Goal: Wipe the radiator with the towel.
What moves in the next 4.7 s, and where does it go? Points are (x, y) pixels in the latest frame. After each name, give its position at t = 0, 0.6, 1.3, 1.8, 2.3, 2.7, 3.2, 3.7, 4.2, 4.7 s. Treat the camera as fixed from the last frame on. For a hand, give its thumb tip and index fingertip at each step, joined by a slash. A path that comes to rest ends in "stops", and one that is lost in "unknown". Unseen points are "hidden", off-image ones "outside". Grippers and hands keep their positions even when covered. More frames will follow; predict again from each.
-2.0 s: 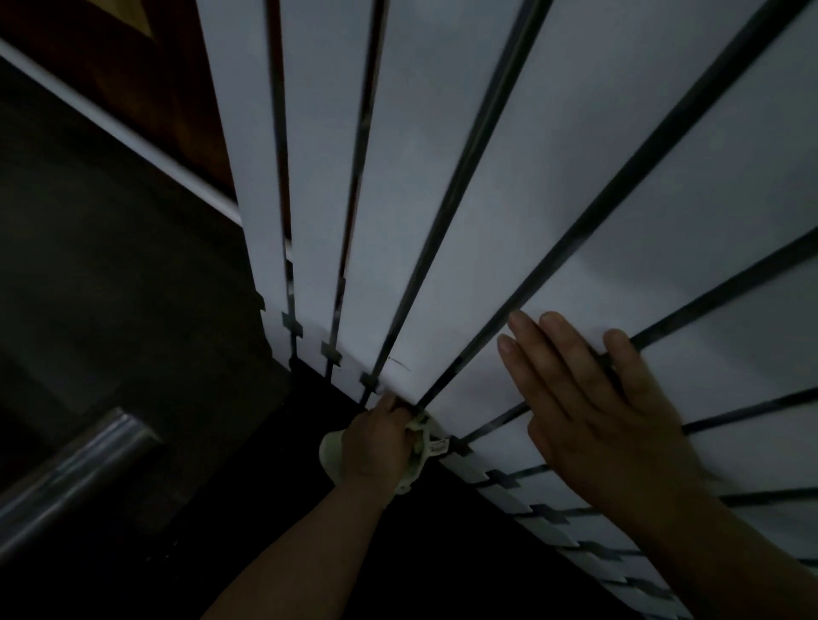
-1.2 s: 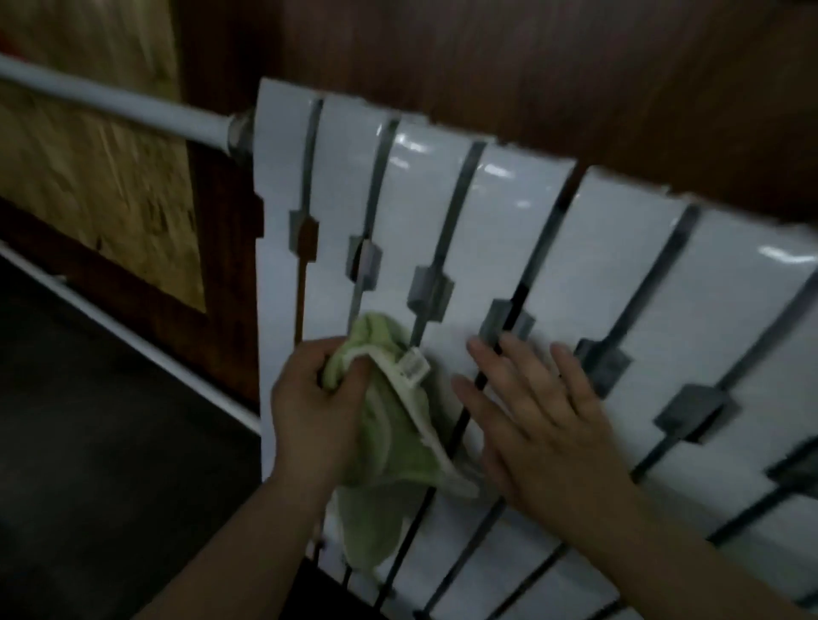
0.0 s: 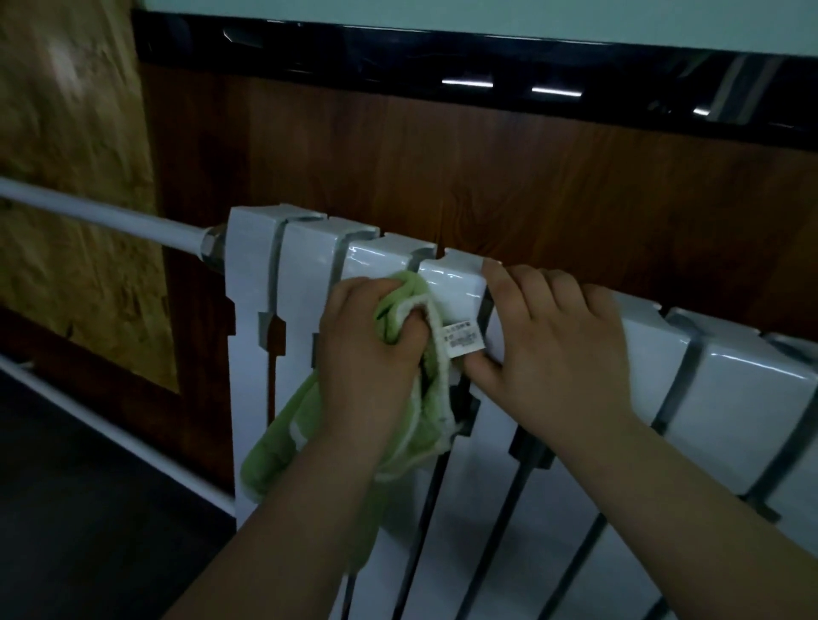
green towel with white trim: (412, 415) (425, 408) (402, 405) (384, 487) (394, 445) (399, 466) (389, 436) (406, 462) (423, 486) (366, 466)
left hand: (416, 305)/(411, 287) (414, 279)/(424, 291) (408, 263)/(403, 255) (391, 359)/(398, 364) (397, 299)/(401, 292) (393, 332)/(387, 323) (398, 295)/(399, 289) (417, 410)/(388, 359) (394, 385)/(406, 377) (370, 461)/(387, 406)

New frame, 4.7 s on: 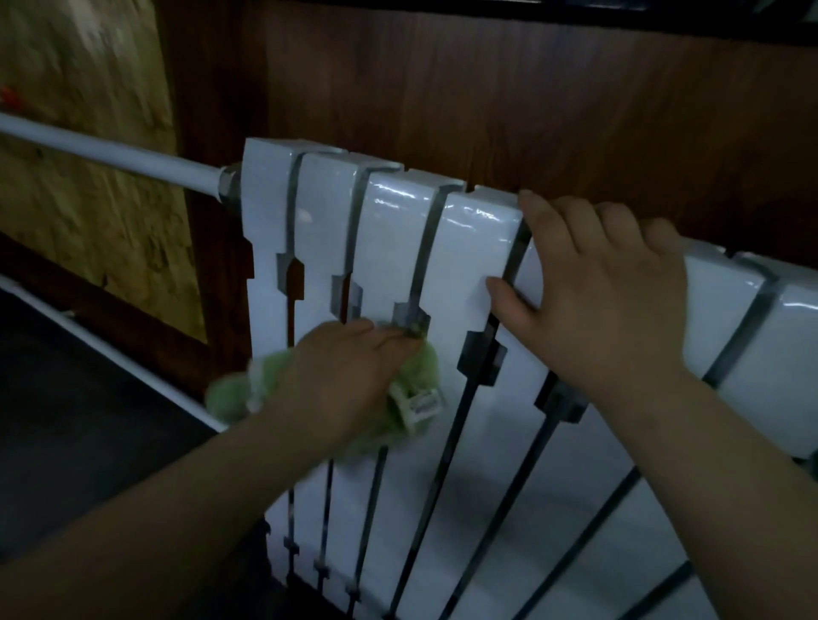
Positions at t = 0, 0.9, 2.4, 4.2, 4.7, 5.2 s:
green towel with white trim: (383, 412) (415, 459) (384, 586) outside outside outside
left hand: (389, 407)/(407, 354) (397, 398)/(388, 360) (386, 516)/(387, 491) (353, 595)/(362, 587) (343, 614)/(352, 613) (345, 598)/(350, 580)
right hand: (497, 268)/(542, 200) (501, 263)/(547, 184) (394, 506)/(380, 448) (407, 504)/(385, 459) unknown

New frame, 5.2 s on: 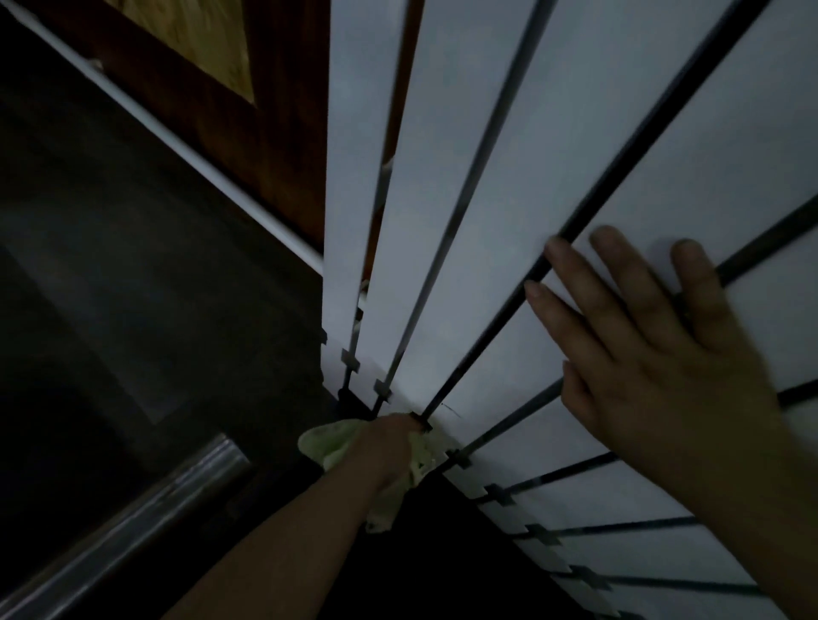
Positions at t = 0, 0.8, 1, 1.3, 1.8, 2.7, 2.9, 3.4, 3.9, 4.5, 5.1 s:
green towel with white trim: (399, 476) hidden outside hidden hidden hidden outside outside outside hidden (665, 124)

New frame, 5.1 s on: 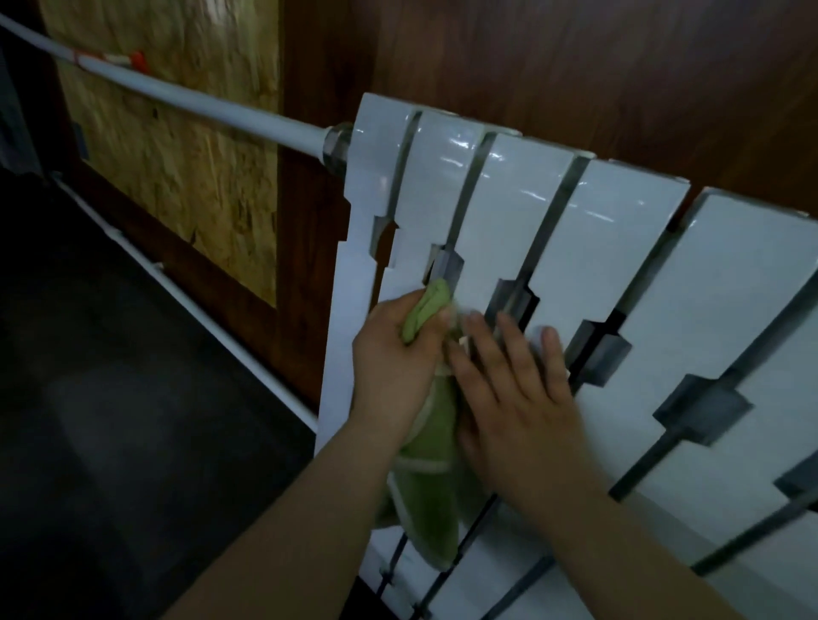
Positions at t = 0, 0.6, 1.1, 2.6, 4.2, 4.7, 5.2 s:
green towel with white trim: (428, 441) (397, 489) (398, 488) (364, 609) (372, 615) (378, 535) (359, 315)
left hand: (445, 306)/(461, 305) (394, 401)/(394, 388) (402, 399)/(405, 380) (346, 538)/(346, 540) (346, 541)/(350, 543) (353, 461)/(357, 441) (355, 215)/(363, 189)
right hand: (457, 397)/(456, 329) (477, 399)/(463, 342) (475, 397)/(469, 359) (413, 514)/(401, 467) (412, 511)/(400, 466) (404, 507)/(396, 462) (449, 291)/(451, 220)

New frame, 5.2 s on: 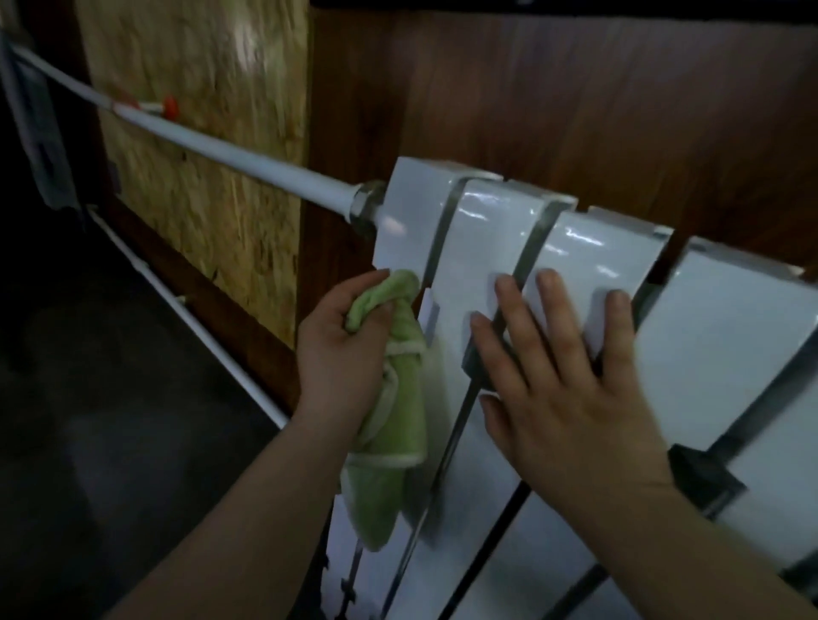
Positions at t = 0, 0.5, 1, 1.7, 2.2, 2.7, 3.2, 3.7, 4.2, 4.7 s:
green towel with white trim: (390, 412) (425, 457) (392, 454) (299, 383) (397, 441) (402, 417) (413, 332) (403, 422) (398, 544) (401, 565)
left hand: (385, 291)/(397, 266) (417, 310)/(435, 328) (431, 326)/(440, 316) (415, 344)/(426, 321) (420, 275)/(417, 265) (428, 239)/(427, 229) (467, 131)/(469, 131) (432, 251)/(440, 261) (384, 431)/(393, 422) (383, 441)/(392, 437)
right hand: (495, 383)/(497, 298) (489, 390)/(491, 307) (492, 390)/(493, 303) (493, 387)/(494, 304) (490, 393)/(492, 309) (490, 399)/(494, 308) (482, 399)/(493, 298) (488, 403)/(491, 311) (496, 393)/(497, 306) (487, 387)/(490, 311)

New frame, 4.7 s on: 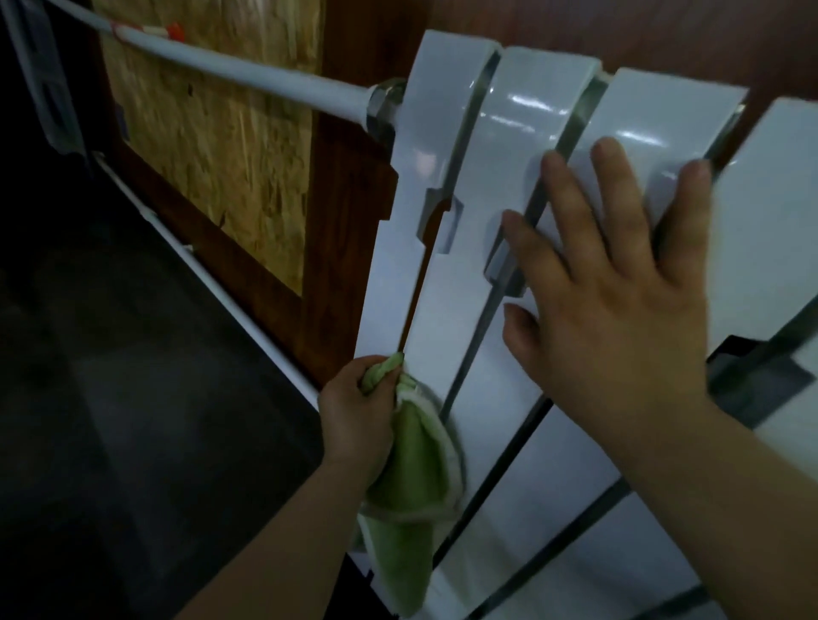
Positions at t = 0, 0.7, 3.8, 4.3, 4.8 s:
green towel with white trim: (409, 483) (361, 564) (335, 617) (346, 617) outside
left hand: (394, 364)/(404, 359) (350, 498)/(364, 488) (340, 560)/(356, 517) (351, 541)/(354, 524) (377, 589)/(392, 573)
right hand: (515, 287)/(523, 204) (419, 485)/(405, 430) (418, 486)/(411, 434) (415, 488)/(407, 435) (396, 509)/(387, 457)

